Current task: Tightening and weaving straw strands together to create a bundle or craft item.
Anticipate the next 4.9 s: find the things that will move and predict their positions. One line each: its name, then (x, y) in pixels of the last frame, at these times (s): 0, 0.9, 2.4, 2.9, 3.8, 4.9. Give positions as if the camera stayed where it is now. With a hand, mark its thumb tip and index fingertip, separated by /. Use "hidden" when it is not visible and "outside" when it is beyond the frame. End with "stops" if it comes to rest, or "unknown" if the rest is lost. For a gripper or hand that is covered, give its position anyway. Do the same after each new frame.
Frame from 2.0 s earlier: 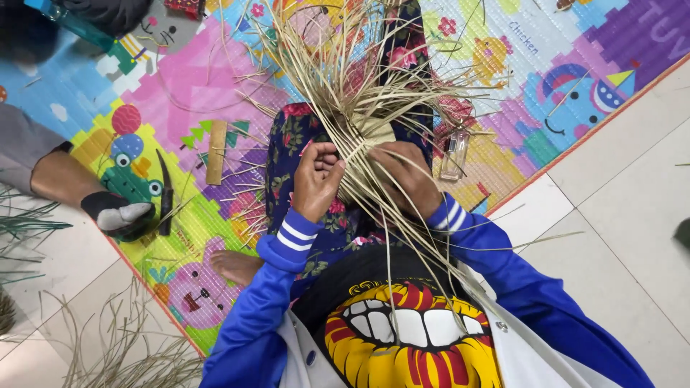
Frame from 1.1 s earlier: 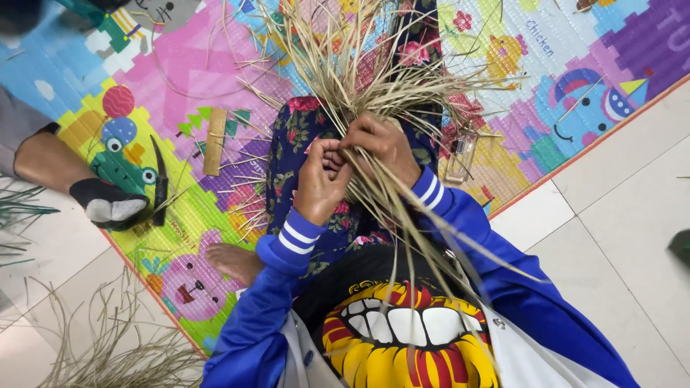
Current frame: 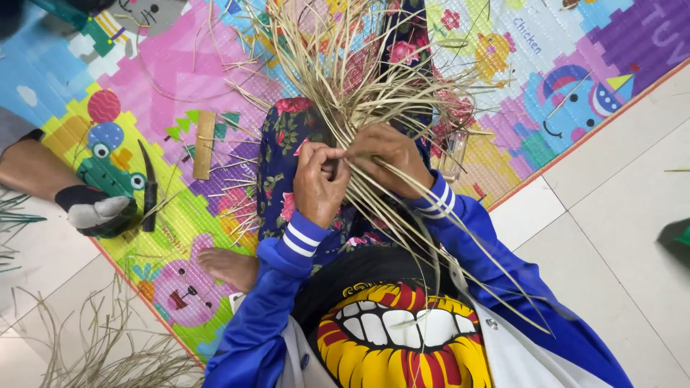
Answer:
left hand: (343, 163)/(341, 154) (345, 164)/(347, 125) (347, 157)/(346, 151) (343, 157)/(344, 153) (346, 149)/(341, 146) (348, 161)/(344, 133)
right hand: (351, 159)/(350, 151) (349, 151)/(355, 142) (354, 150)/(352, 144) (356, 151)/(353, 145) (361, 169)/(358, 163) (369, 150)/(375, 140)

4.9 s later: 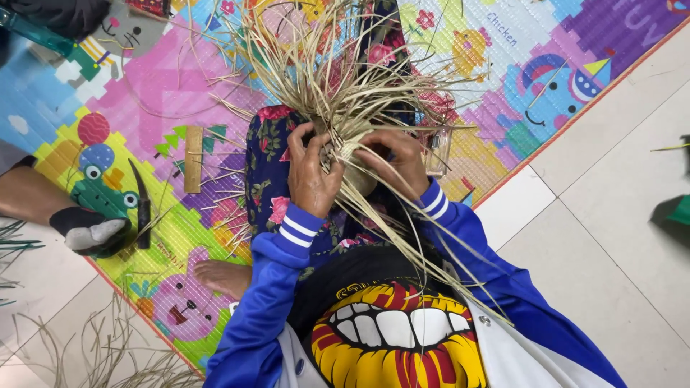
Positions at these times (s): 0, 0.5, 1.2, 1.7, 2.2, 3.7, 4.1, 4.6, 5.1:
left hand: (336, 163)/(330, 137) (332, 163)/(344, 143) (331, 156)/(330, 147) (339, 155)/(328, 141) (338, 155)/(334, 148) (334, 151)/(332, 141) (332, 149)/(334, 142) (339, 157)/(334, 151) (335, 153)/(333, 147)
right hand: (355, 151)/(360, 142) (344, 155)/(342, 136) (345, 157)/(343, 153) (346, 151)/(344, 144) (348, 150)/(347, 144) (347, 141)/(345, 137) (342, 152)/(344, 149) (346, 153)/(340, 139) (341, 147)/(340, 139)

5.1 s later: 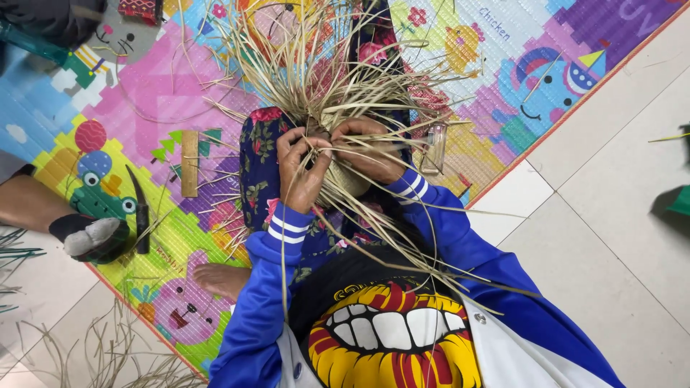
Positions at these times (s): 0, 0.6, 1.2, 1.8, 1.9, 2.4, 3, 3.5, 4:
left hand: (327, 152)/(326, 145) (330, 151)/(321, 140) (330, 152)/(327, 147) (333, 150)/(323, 138) (332, 151)/(320, 137) (333, 144)/(323, 142) (258, 81)/(251, 78) (329, 135)/(302, 130) (342, 142)/(301, 121)
right hand: (334, 146)/(332, 137) (343, 153)/(338, 149) (343, 143)/(335, 136) (336, 143)/(338, 137) (330, 139)/(332, 135) (351, 160)/(350, 159) (466, 206)/(470, 228) (416, 123)/(414, 120) (343, 143)/(352, 146)

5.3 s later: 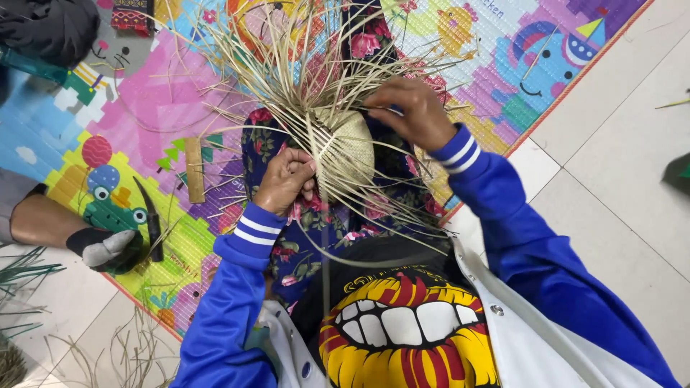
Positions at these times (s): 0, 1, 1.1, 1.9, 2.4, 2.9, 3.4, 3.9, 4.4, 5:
partly woven straw basket with loose strands: (340, 140) (334, 135) (333, 135) (333, 136) (336, 142) (335, 146) (337, 143) (338, 139) (331, 125) (332, 126)
left hand: (314, 165)/(310, 161) (312, 165)/(310, 159) (311, 166)/(310, 160) (311, 165)/(311, 158) (264, 160)/(272, 152) (218, 220)/(220, 221) (257, 235)/(260, 235) (292, 152)/(286, 140) (315, 156)/(309, 145) (316, 159)/(302, 145)
right hand: (365, 120)/(363, 104) (317, 156)/(311, 146) (311, 165)/(303, 145) (323, 183)/(310, 162) (317, 171)/(318, 167) (324, 172)/(320, 165) (321, 174)/(315, 171) (379, 221)/(372, 211) (331, 160)/(323, 129) (320, 161)/(314, 154)

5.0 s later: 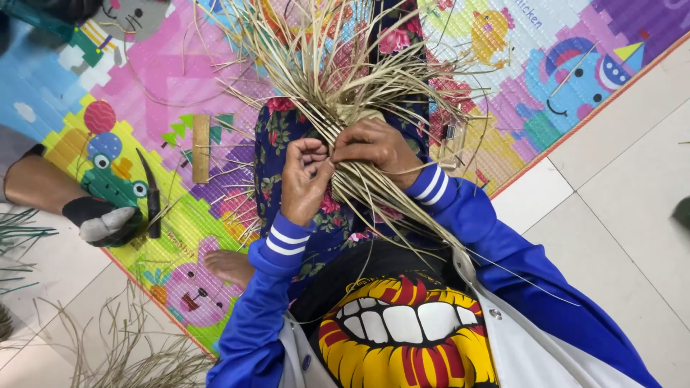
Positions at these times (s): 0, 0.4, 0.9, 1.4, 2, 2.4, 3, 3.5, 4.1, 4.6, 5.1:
left hand: (333, 161)/(319, 145) (336, 160)/(321, 139) (332, 156)/(326, 142) (337, 158)/(325, 141) (334, 160)/(329, 140) (335, 160)/(334, 142) (332, 161)/(329, 143) (336, 156)/(334, 149) (331, 148)/(331, 147) (331, 146)/(328, 148) (335, 147)/(324, 140)
right hand: (339, 165)/(333, 157) (323, 142)/(326, 139) (348, 160)/(345, 154) (351, 163)/(347, 163) (343, 141)/(343, 123) (347, 144)/(349, 121) (347, 153)/(340, 138) (348, 154)/(339, 138) (356, 170)/(348, 158) (345, 150)/(341, 142) (339, 138)/(335, 132)

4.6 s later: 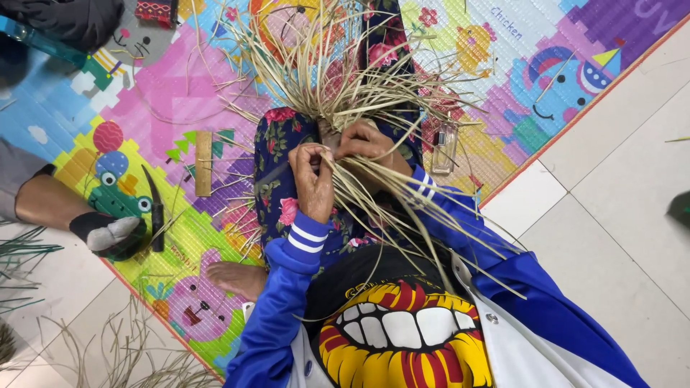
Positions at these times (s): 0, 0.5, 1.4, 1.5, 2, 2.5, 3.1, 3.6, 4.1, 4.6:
left hand: (329, 153)/(325, 155) (333, 155)/(322, 148) (338, 153)/(329, 143) (336, 152)/(332, 146) (340, 151)/(332, 144) (335, 151)/(331, 146) (341, 155)/(330, 143) (339, 154)/(335, 148) (334, 132)/(328, 130) (271, 107)/(277, 123)
right hand: (341, 156)/(338, 149) (336, 145)/(332, 140) (338, 145)/(337, 138) (347, 151)/(345, 147) (353, 160)/(351, 156) (354, 154)/(352, 148) (347, 135)/(348, 131) (354, 156)/(352, 148) (355, 237)/(351, 235) (467, 169)/(468, 178)

